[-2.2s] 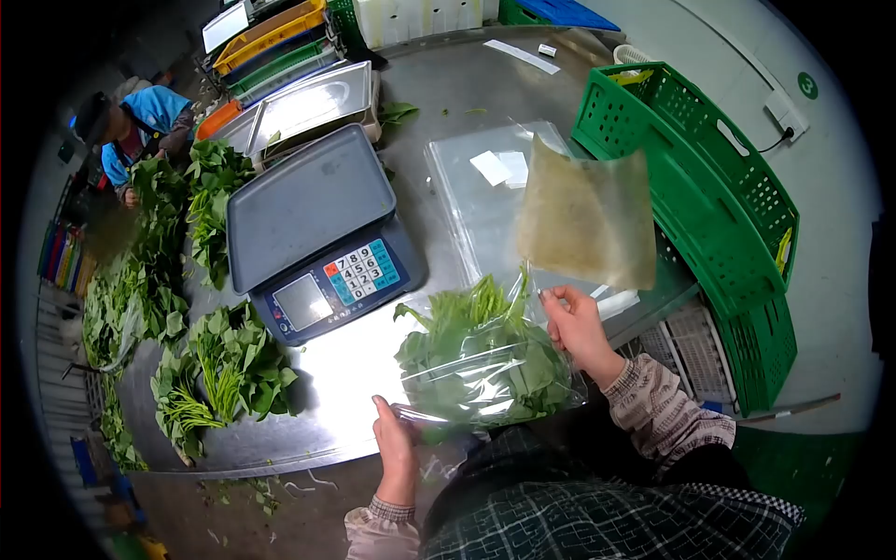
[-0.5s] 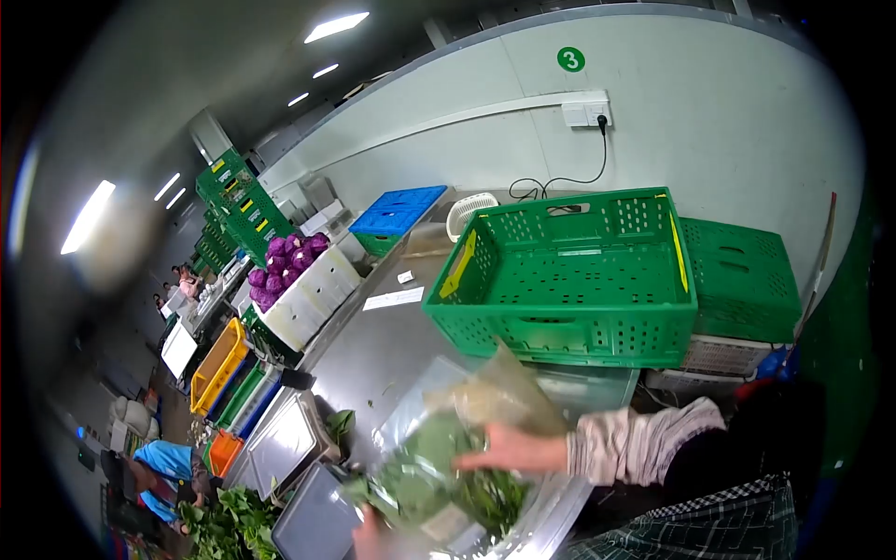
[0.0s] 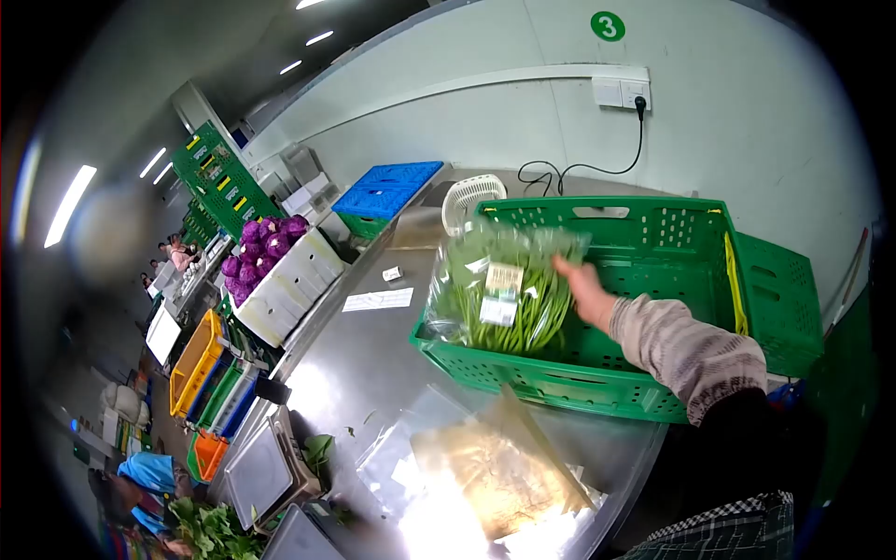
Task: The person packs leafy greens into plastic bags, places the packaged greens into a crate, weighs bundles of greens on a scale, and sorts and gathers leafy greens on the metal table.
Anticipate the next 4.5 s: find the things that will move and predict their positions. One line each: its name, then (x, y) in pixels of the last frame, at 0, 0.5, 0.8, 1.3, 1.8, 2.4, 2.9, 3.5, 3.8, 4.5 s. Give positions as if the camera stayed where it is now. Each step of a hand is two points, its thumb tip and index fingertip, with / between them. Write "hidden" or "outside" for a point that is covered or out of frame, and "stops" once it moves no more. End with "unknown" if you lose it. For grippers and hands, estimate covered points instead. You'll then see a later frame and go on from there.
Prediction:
clear bag of leafy greens: (486, 432) (517, 318) (475, 351) hidden hidden hidden hidden hidden hidden hidden
bunch of leafy greens: outside outside outside outside outside outside outside (282, 559) stops

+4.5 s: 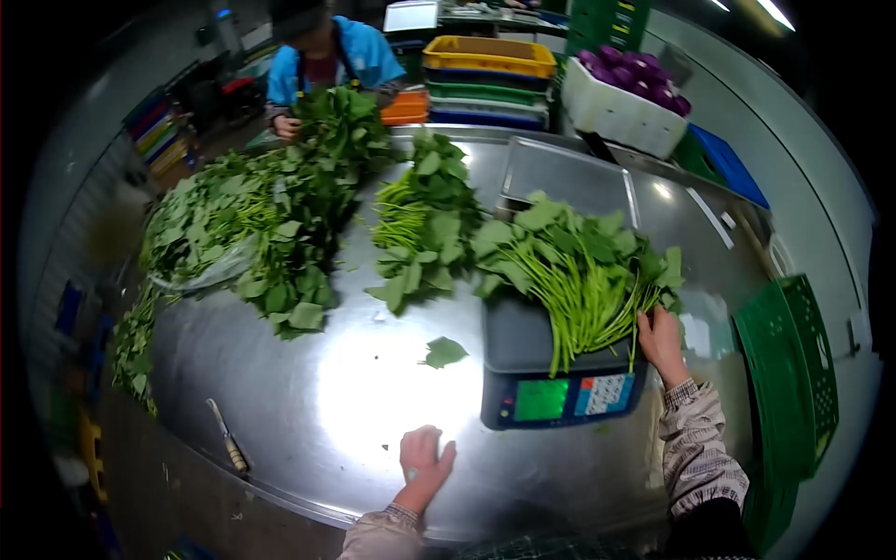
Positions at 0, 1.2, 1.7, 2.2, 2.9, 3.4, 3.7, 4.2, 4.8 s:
tan plastic sheet: (707, 413) (707, 413) (707, 413) (707, 413) (707, 413) (707, 413) (707, 413) (687, 429) (690, 440)
bunch of leafy greens: (423, 221) (440, 224) (382, 393) (382, 386) (331, 382) stops
small handful of leafy greens: hidden hidden hidden (464, 410) (491, 473) (522, 398) (554, 262) (555, 259) hidden
left hand: (450, 446)/(439, 434) (418, 222)/(401, 231) (370, 421)/(356, 417) (417, 462)/(419, 457) (481, 510)/(478, 516) (564, 448)/(552, 424) (604, 298)/(590, 291) (592, 297)/(549, 294) (555, 354)/(510, 378)
right hand: (637, 313)/(648, 320) (409, 251)/(406, 257) (408, 442)/(408, 427) (437, 446)/(436, 436) (500, 526)/(490, 513) (534, 494)/(538, 452) (614, 438)/(613, 419) (648, 464)/(658, 456) (642, 472)/(644, 460)

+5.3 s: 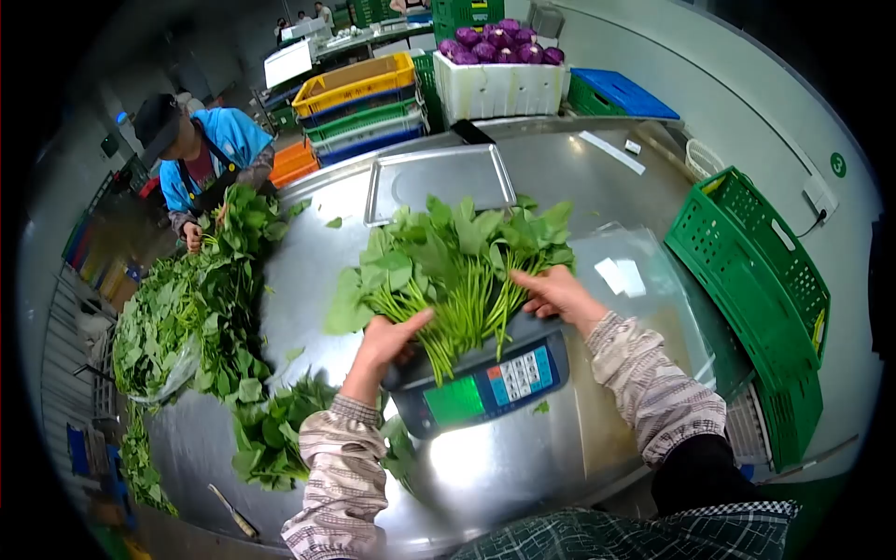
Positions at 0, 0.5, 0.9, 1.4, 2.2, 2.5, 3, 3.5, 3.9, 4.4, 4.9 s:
tan plastic sheet: (623, 406) (623, 406) (649, 365) (670, 327) (649, 343) (629, 358) (614, 379) (638, 384) (711, 421) stops
bunch of leafy greens: (459, 277) (516, 287) (628, 386) (629, 393) (636, 388) (626, 398) (590, 416) (626, 427) (694, 448) (689, 452) (683, 451)
clear plastic bag with label: (630, 287) (630, 287) (630, 287) (630, 287) (630, 287) (630, 287) (630, 287) (630, 287) (630, 287) (640, 335) (632, 332)
left hand: (429, 313)/(414, 335) (525, 319)/(516, 323) (612, 359)/(617, 346) (599, 351)/(597, 331) (647, 395)/(641, 374) (646, 401)/(634, 374) (553, 390)/(535, 397) (656, 404)/(630, 394) (708, 441)/(686, 415) (667, 395)/(668, 385) (655, 385)/(655, 378)
right hand: (514, 276)/(526, 289) (535, 325)/(525, 319) (655, 349)/(639, 329) (666, 338)/(656, 324) (697, 309)/(696, 314) (678, 354)/(664, 358) (638, 397)/(651, 355) (656, 382)/(657, 352) (709, 432)/(726, 396) (713, 440)/(728, 409) (707, 439)/(726, 402)

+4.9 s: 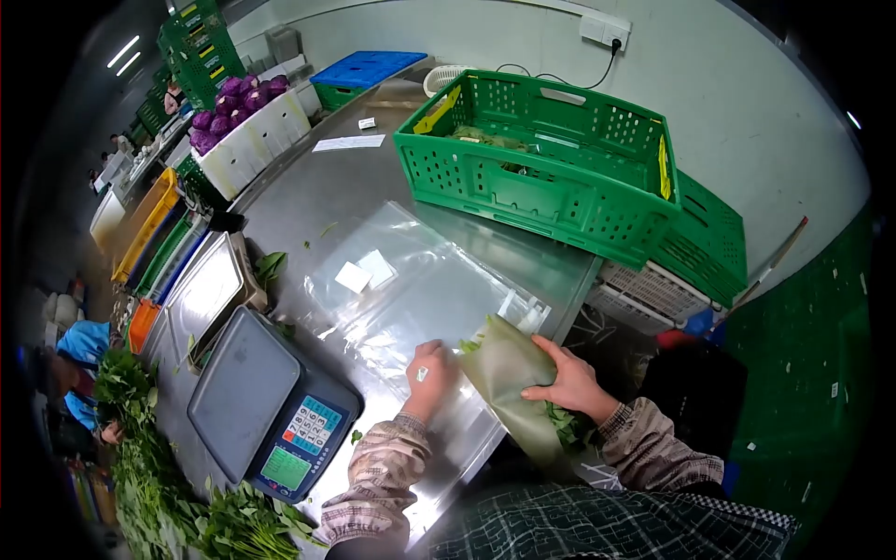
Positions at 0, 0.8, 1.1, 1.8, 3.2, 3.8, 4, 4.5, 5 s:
tan plastic sheet: (514, 381) (496, 399) (486, 405) (447, 416) (412, 350) (392, 314) (425, 28) (423, 199) (413, 205)
bunch of leafy greens: (539, 399) (541, 432) (518, 428) (459, 455) (414, 374) (378, 396) (375, 457) (396, 390) (427, 407)
clear plastic bag with label: (413, 315) (419, 307) (446, 335) (432, 399) (440, 339) (412, 352) (394, 352) (410, 347) (452, 403)
left hand: (449, 360)/(446, 353) (442, 362)/(440, 357) (435, 417)/(427, 396) (426, 498)/(402, 465) (388, 438)/(357, 413) (364, 460)/(342, 443) (309, 476)/(286, 460) (246, 389)/(256, 388) (460, 558)/(470, 545)
right hand: (527, 396)/(540, 338) (503, 418)/(519, 340) (494, 403)/(515, 341) (487, 455)/(488, 436) (409, 449)/(429, 414) (403, 392)/(415, 379) unknown

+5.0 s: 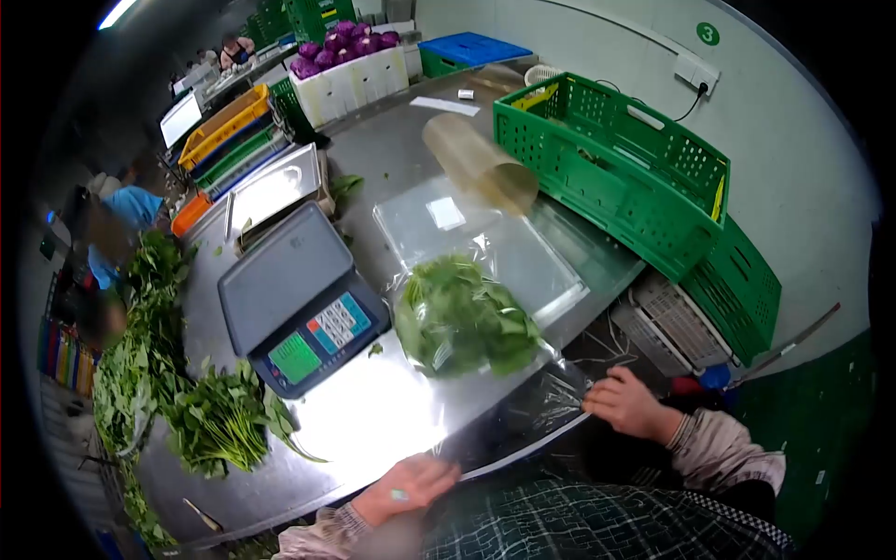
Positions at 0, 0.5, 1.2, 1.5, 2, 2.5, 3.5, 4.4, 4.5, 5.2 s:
tan plastic sheet: (480, 165) (480, 165) (480, 165) (480, 165) (480, 165) (480, 165) (480, 165) (522, 169) (513, 191) (488, 242)
bunch of leafy greens: (465, 316) (472, 351) (468, 355) (471, 345) (465, 339) (469, 347) (623, 138) hidden hidden hidden
clear plastic bag with label: (479, 343) (492, 388) (485, 394) (488, 376) (465, 345) (469, 351) (623, 138) hidden hidden hidden
left hand: (439, 485)/(455, 471) (451, 510)/(456, 503) (448, 515)/(450, 512) (440, 450)/(443, 420) (398, 398)/(424, 412) (410, 400)/(411, 413) (458, 253)/(464, 266) (298, 425)/(298, 434) (303, 448)/(296, 459) (223, 455)/(224, 464)
right hand: (601, 415)/(589, 405) (616, 427)/(624, 418) (637, 490)/(632, 486) (582, 396)/(570, 369) (538, 334)/(535, 325) (511, 321)/(512, 308) (656, 136)/(653, 141) (585, 143)/(582, 129) (556, 166)/(560, 135) (256, 426)/(266, 431)

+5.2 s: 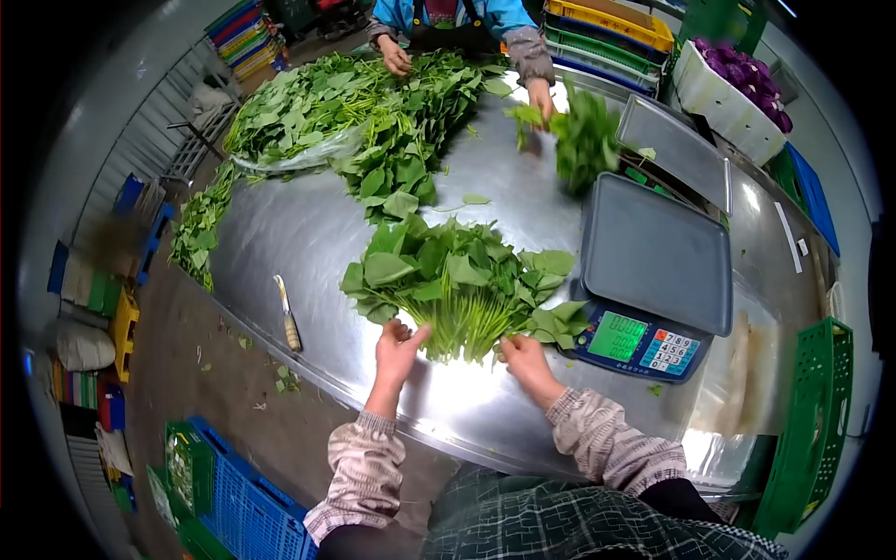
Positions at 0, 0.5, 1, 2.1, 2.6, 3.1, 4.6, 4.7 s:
bunch of leafy greens: (455, 287) (492, 257) (698, 228) (688, 227) stops
small bunch of leafy greens: (581, 137) (581, 137) (581, 137) (581, 137) (581, 137) (561, 161) (549, 322) (548, 322)
left hand: (424, 325)/(401, 322) (504, 320)/(497, 299) (695, 267)/(663, 253) (434, 287)/(428, 268) (499, 141)/(510, 116) (499, 227)/(490, 216) (513, 389)/(514, 380) (513, 390)/(512, 380)
right hand: (500, 338)/(498, 347) (503, 313)/(510, 282) (705, 258)/(710, 289) (677, 415)/(681, 412) (553, 393)/(559, 382) (556, 389)/(560, 382) (530, 381)/(539, 377) (522, 381)/(530, 380)

